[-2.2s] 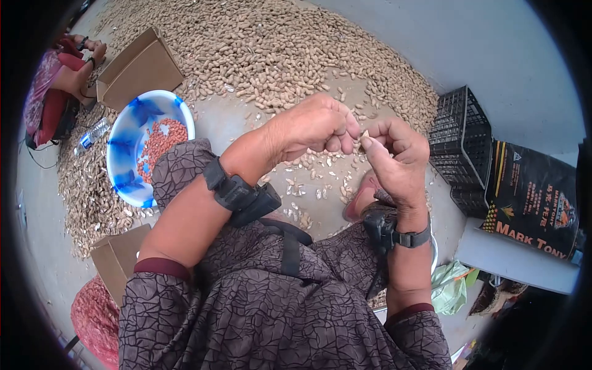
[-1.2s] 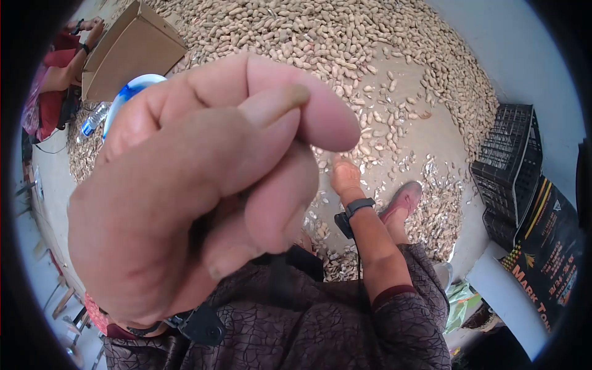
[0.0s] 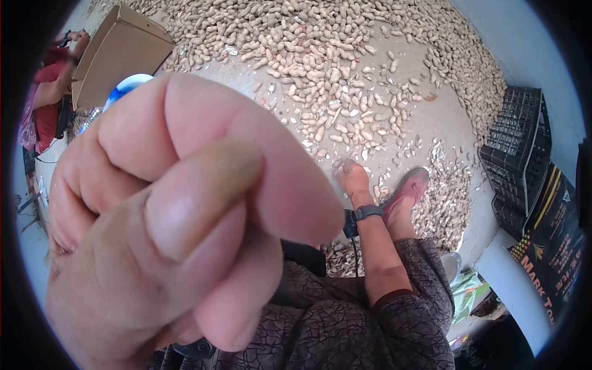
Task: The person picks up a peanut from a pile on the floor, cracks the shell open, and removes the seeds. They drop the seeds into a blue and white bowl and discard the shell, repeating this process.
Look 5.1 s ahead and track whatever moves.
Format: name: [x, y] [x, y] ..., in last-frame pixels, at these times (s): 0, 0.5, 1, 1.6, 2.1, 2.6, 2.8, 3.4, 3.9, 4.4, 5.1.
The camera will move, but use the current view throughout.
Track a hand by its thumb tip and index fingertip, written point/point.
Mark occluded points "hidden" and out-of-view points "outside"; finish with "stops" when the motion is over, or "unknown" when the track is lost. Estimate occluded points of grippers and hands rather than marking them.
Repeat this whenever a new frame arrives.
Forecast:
peanut in its shell: hidden [352, 154] [462, 241] [511, 256] [493, 284] [513, 297] [529, 289] [527, 255] [528, 257] [527, 250] [500, 253]
left hand: [159, 179]/[194, 181] [227, 193]/[353, 168] [449, 270]/[479, 191] [545, 245]/[505, 283] [502, 278]/[503, 243] [519, 298]/[503, 268] [537, 302]/[528, 264] [523, 247]/[504, 245] [528, 215]/[496, 252] [532, 180]/[512, 236] [518, 155]/[512, 203]
right hand: [335, 170]/[343, 170] [355, 153]/[348, 145] [483, 259]/[475, 218] [531, 266]/[518, 213] [480, 338]/[489, 253] [513, 336]/[514, 283] [530, 319]/[526, 271] [550, 267]/[529, 270] [544, 279]/[537, 272] [508, 295]/[535, 292] [522, 292]/[551, 282]

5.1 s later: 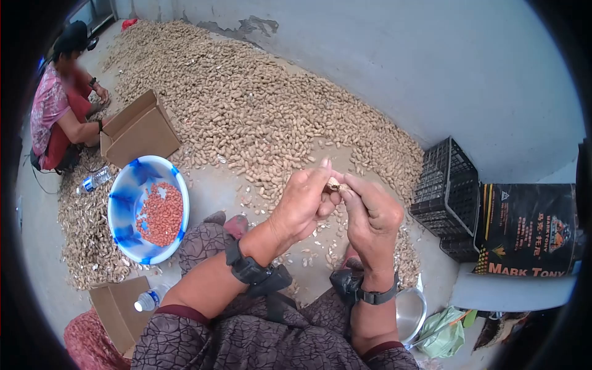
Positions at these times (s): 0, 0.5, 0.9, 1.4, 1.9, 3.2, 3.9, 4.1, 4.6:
peanut in its shell: [333, 185] [342, 182] [342, 190] [328, 184] [346, 185] [354, 184] [343, 182] [347, 185] [349, 187]
left hand: [326, 163]/[342, 178] [331, 171]/[343, 180] [336, 175]/[348, 185] [321, 163]/[338, 185] [331, 173]/[346, 178] [347, 188]/[353, 189] [340, 189]/[339, 186] [341, 190]/[342, 186] [343, 196]/[344, 187]
right hand: [351, 191]/[348, 176] [354, 186]/[347, 176] [352, 190]/[349, 187] [341, 189]/[337, 183] [360, 181]/[353, 180] [365, 180]/[357, 179] [355, 184]/[350, 184] stops

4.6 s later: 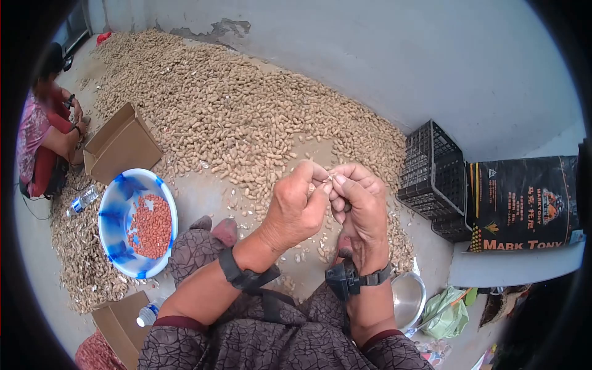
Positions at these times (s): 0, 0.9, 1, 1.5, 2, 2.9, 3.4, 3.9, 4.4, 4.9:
peanut in its shell: [329, 179] [328, 177] [330, 182] [328, 179] [332, 187] [317, 175] [326, 180] [325, 196] [318, 196] [286, 176]
left hand: [324, 188]/[324, 178] [319, 181]/[327, 176] [319, 181]/[328, 176] [320, 179]/[328, 176] [329, 183]/[330, 179] [311, 167]/[318, 174] [318, 174]/[327, 182] [322, 194]/[325, 198] [310, 200]/[320, 200] [276, 151]/[303, 157]
right hand: [339, 175]/[333, 174] [335, 179]/[326, 182] [337, 182]/[329, 183] [337, 185]/[329, 183] [331, 190]/[329, 187] [328, 180]/[327, 175] [335, 183]/[331, 177] [333, 197]/[327, 188] [330, 200]/[325, 195] [315, 194]/[313, 172]

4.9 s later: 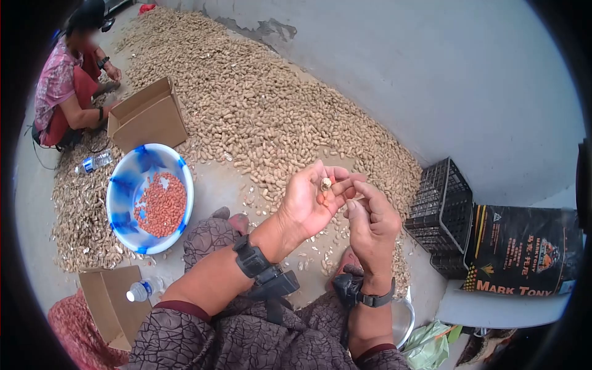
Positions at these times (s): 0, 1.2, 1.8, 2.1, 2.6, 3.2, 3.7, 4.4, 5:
peanut in its shell: [326, 184] [350, 206] [349, 202] [350, 203] [351, 205] [356, 205] [359, 215] [357, 215] hidden
left hand: [320, 160]/[344, 170] [351, 197]/[352, 206] [349, 191]/[351, 202] [346, 196]/[347, 206] [345, 196]/[350, 201] [348, 212]/[349, 205] [352, 214]/[357, 211] [339, 199]/[345, 203] [363, 216]/[370, 207]
right hand: [350, 206]/[353, 186] [351, 212]/[356, 210] [359, 203]/[359, 203] [353, 207]/[353, 206] [363, 207]/[361, 205] [365, 200]/[358, 200] [368, 201]/[363, 211] [363, 207]/[358, 219] [378, 190]/[346, 199]

